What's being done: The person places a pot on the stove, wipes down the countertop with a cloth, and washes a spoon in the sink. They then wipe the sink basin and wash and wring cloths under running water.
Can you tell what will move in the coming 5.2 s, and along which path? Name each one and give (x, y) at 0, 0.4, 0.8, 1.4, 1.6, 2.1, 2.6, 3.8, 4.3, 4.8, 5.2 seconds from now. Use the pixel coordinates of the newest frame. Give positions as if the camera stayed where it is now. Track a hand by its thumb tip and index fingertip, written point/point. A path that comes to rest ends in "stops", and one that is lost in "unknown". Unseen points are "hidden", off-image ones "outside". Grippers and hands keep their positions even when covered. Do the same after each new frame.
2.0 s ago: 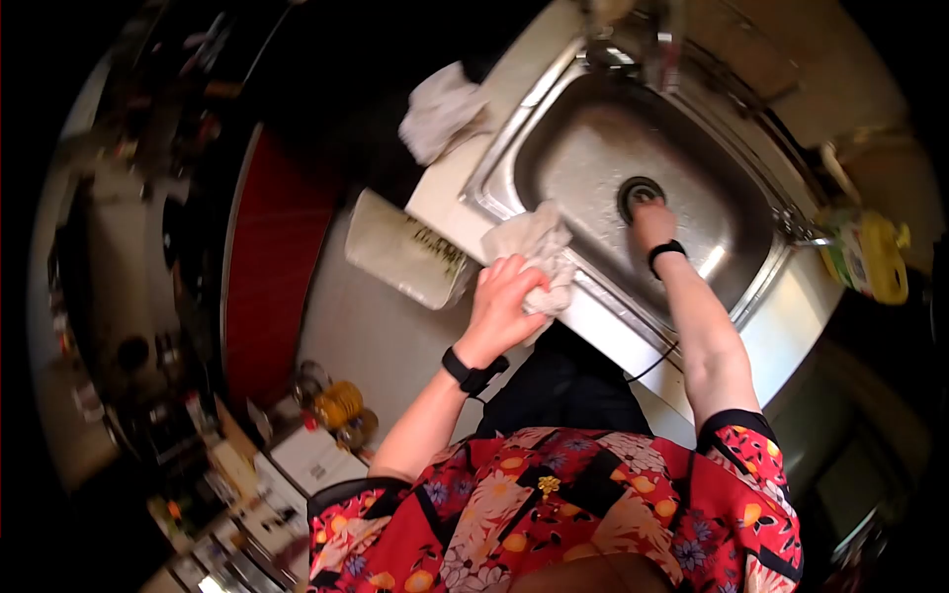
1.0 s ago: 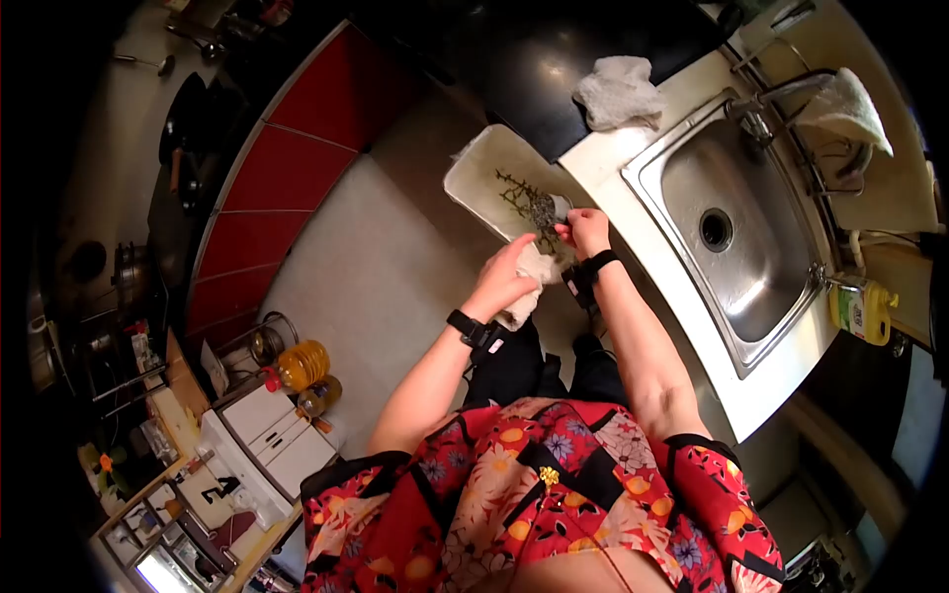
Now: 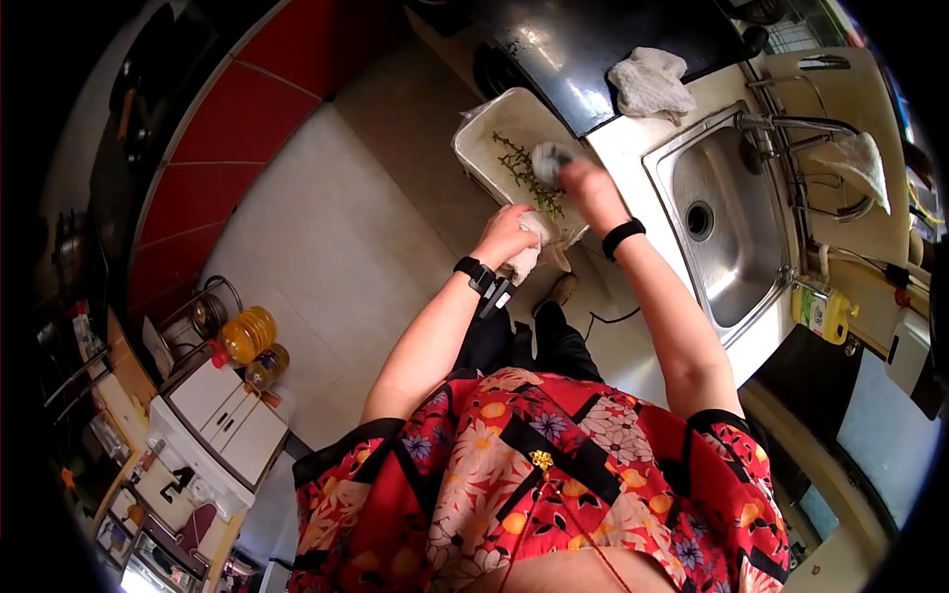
metal sink strainer: (552, 163) (544, 159) (547, 176) (566, 210) (569, 179) (736, 214) (700, 219) stops
beige dishcloth: (528, 246) (528, 247) (528, 247) (534, 239) (527, 245) (597, 284) (674, 296) (686, 214) (718, 295) (689, 175) (712, 203)
right hand: (574, 177)/(571, 174) (559, 167)/(558, 166) (567, 164)/(563, 173) (579, 185)/(579, 196) (592, 170)/(585, 178) (727, 233)/(731, 228) (701, 233)/(699, 221) (762, 392)/(762, 382) (751, 354)/(755, 347) (738, 336)/(750, 324) (737, 337)/(750, 325)

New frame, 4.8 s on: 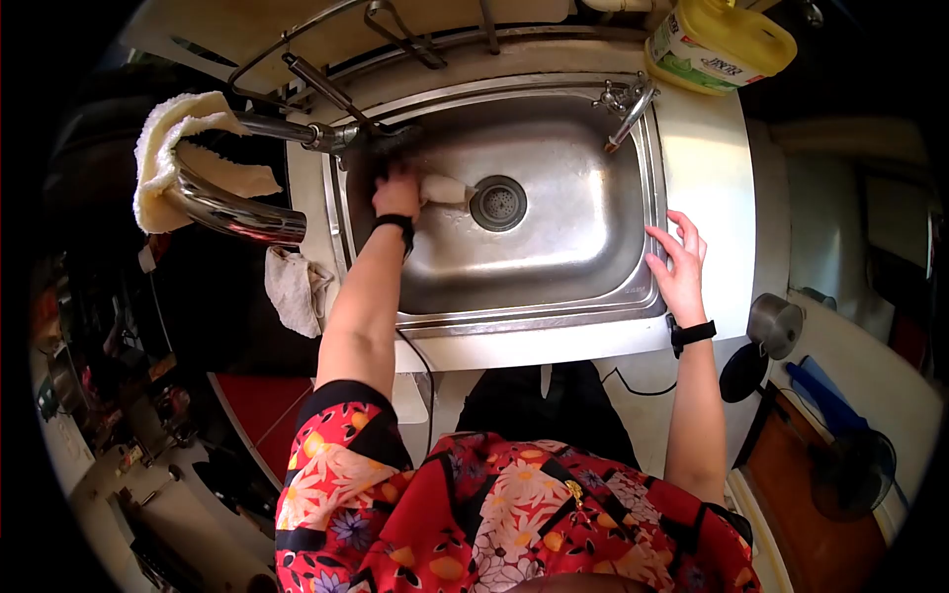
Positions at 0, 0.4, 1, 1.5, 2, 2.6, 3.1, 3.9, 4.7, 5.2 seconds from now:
beige dishcloth: (436, 188) (491, 152) (597, 219) (494, 255) (425, 184) (416, 293) (368, 191) (476, 316) (611, 197) (594, 174)
left hand: (419, 182)/(416, 162) (484, 149)/(462, 137) (584, 241)/(597, 219) (481, 274)/(482, 262) (411, 169)/(406, 172) (414, 300)/(407, 285) (353, 191)/(354, 190) (455, 329)/(462, 300) (605, 205)/(605, 163) (584, 174)/(588, 149)
right hand: (654, 256)/(650, 226) (653, 260)/(650, 228) (651, 261)/(648, 231) (653, 259)/(650, 230) (655, 255)/(651, 227) (656, 255)/(652, 227) (658, 253)/(655, 227) (703, 276)/(706, 253) (712, 305)/(709, 290) (703, 312)/(699, 294)

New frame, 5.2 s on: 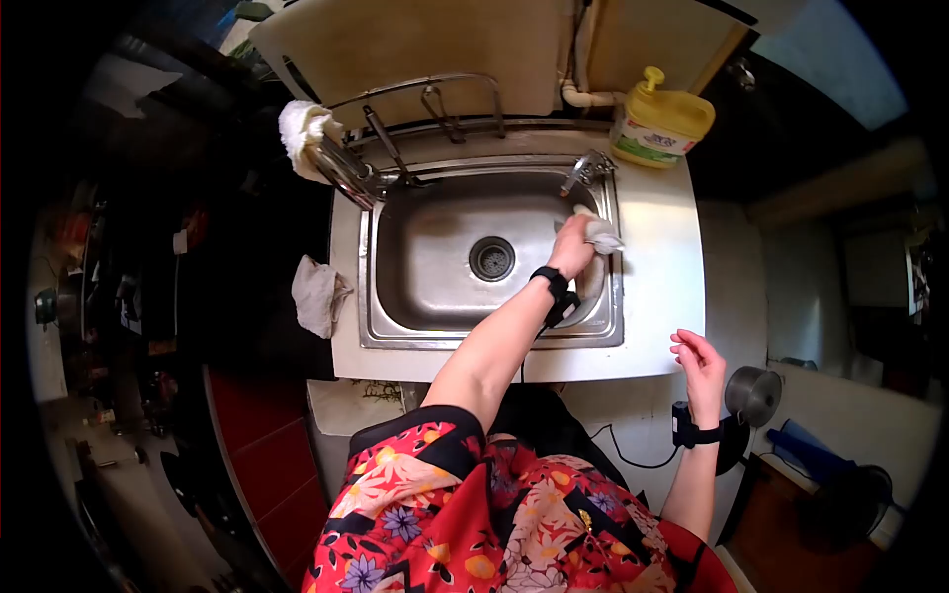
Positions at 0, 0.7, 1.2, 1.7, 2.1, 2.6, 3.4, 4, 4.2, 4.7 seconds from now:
beige dishcloth: (596, 237) (517, 152) (525, 160) (500, 164) (506, 166) (553, 134) (585, 139) (549, 142) (551, 144) (648, 153)
yellow dish soap bottle: (660, 125) (660, 125) (660, 125) (664, 122) (668, 129) (694, 187) (702, 248) stops
left hand: (589, 237)/(593, 217) (506, 151)/(467, 135) (511, 162)/(498, 144) (483, 164)/(471, 138) (488, 171)/(489, 140) (533, 139)/(537, 103) (557, 138)/(552, 115) (521, 240)/(506, 219) stops
right hand: (683, 344)/(679, 330) (694, 292)/(688, 278) (709, 112)/(710, 84) (690, 116)/(684, 101) (695, 123)/(689, 108) (727, 180)/(722, 165) (742, 180)/(724, 161) (592, 153)/(561, 148) (588, 150)/(562, 150) (676, 155)/(664, 151)

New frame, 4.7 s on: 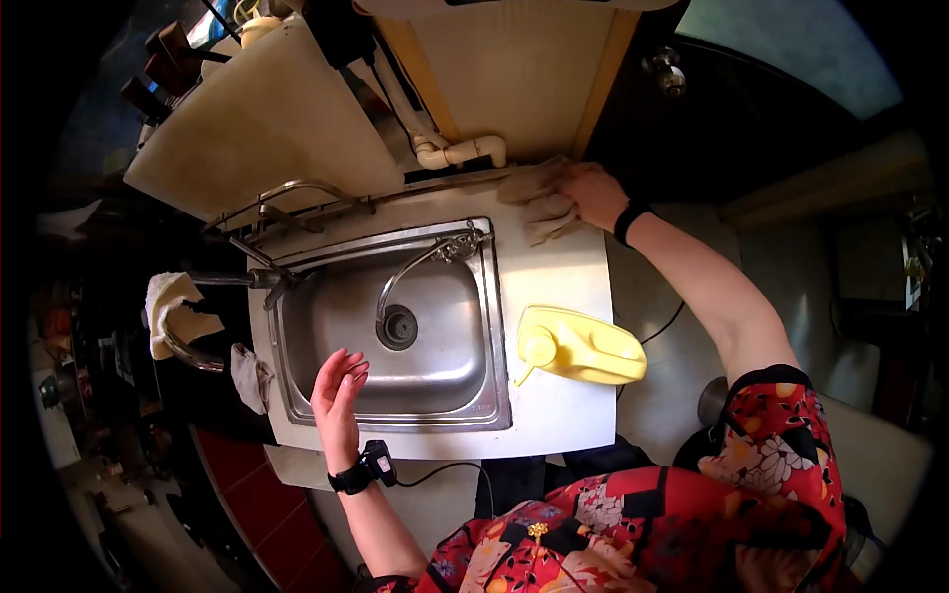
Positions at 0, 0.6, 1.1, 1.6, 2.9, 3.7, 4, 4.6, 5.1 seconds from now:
beige dishcloth: (540, 199) (677, 295) (559, 462) (517, 400) (547, 315) (381, 447) (320, 441) (312, 450) (294, 457)
yellow dish soap bottle: (580, 347) (580, 347) (580, 347) (564, 343) (662, 324) (597, 224) (611, 199) stops
left hand: (351, 372)/(344, 346) (359, 396)/(358, 369) (404, 425)/(411, 405) (522, 453)/(549, 424) (562, 334)/(577, 310) (379, 455)/(381, 443) (317, 441)/(309, 430) (314, 463)/(312, 448) (259, 462)/(272, 436)
right hand: (577, 194)/(563, 191) (697, 289)/(691, 268) (598, 480)/(583, 450) (586, 385)/(599, 353) (696, 344)/(698, 323) (640, 224)/(649, 189) (652, 338)/(661, 307) (506, 477)/(495, 460) (342, 470)/(338, 426)

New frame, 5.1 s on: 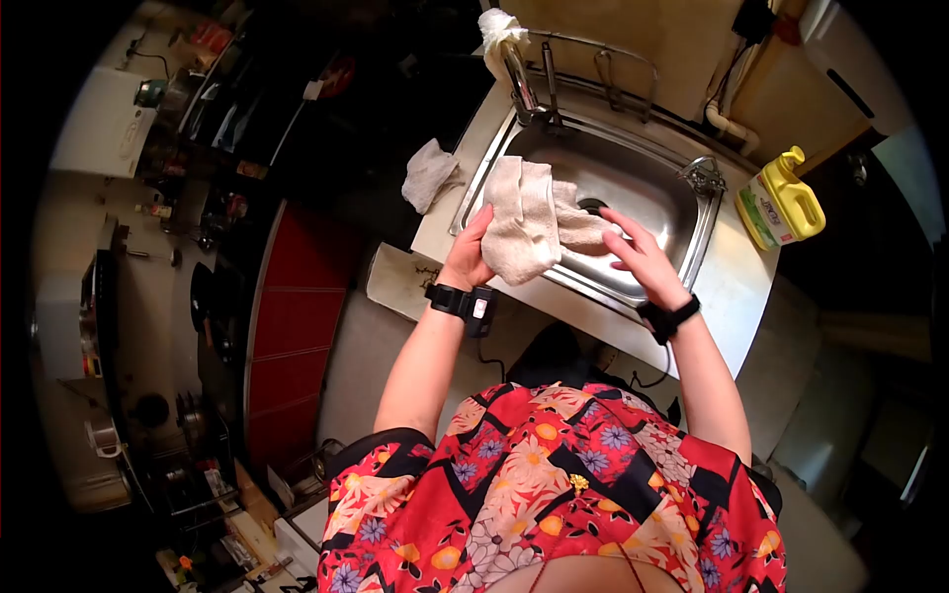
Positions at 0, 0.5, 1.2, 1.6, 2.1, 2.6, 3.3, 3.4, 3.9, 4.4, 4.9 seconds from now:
beige dishcloth: (529, 218) (564, 204) (573, 207) (583, 205) (594, 179) (602, 163) (594, 156) (598, 158) (611, 158) (598, 162) (592, 171)
chrome gooseneck faucet: (515, 71) (515, 71) (558, 65) (580, 60) stops
left hand: (493, 202)/(518, 192) (513, 145)/(518, 135) (554, 70)/(551, 72) (563, 78)/(562, 74) (550, 129)/(542, 113) (566, 160)/(573, 140) (577, 135)/(578, 121) (584, 136)/(584, 116) (603, 162)/(598, 147) (597, 161)/(606, 150) (584, 134)/(589, 142)
right hand: (607, 233)/(605, 209) (573, 201)/(574, 190) (573, 196)/(579, 186) (583, 193)/(593, 185) (607, 176)/(605, 174) (626, 161)/(618, 153) (637, 174)/(627, 172) (634, 170)/(623, 168) (616, 158)/(608, 156) (620, 140)/(607, 146) (608, 149)/(598, 147)

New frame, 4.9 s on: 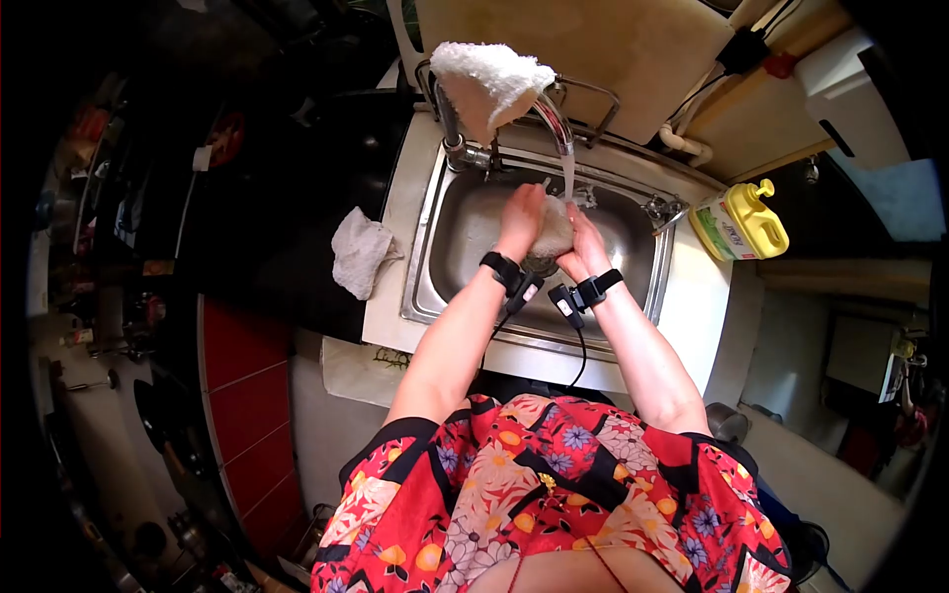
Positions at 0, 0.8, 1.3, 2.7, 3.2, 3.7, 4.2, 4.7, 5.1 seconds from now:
beige dishcloth: (553, 225) (560, 228) (580, 208) (560, 224) (569, 226) (565, 263) (565, 265) (597, 274) (592, 274)
left hand: (540, 184)/(545, 189) (552, 186)/(553, 189) (584, 221)/(578, 193) (554, 181)/(553, 191) (497, 169)/(490, 164) (568, 219)/(567, 215) (565, 235)/(549, 231) (607, 247)/(595, 249) (594, 238)/(594, 249)
right hand: (570, 199)/(556, 195) (571, 195)/(558, 191) (589, 189)/(569, 188) (572, 191)/(561, 191) (600, 201)/(590, 196) (580, 229)/(564, 229) (595, 237)/(572, 241) (603, 243)/(592, 243) (604, 242)/(595, 249)

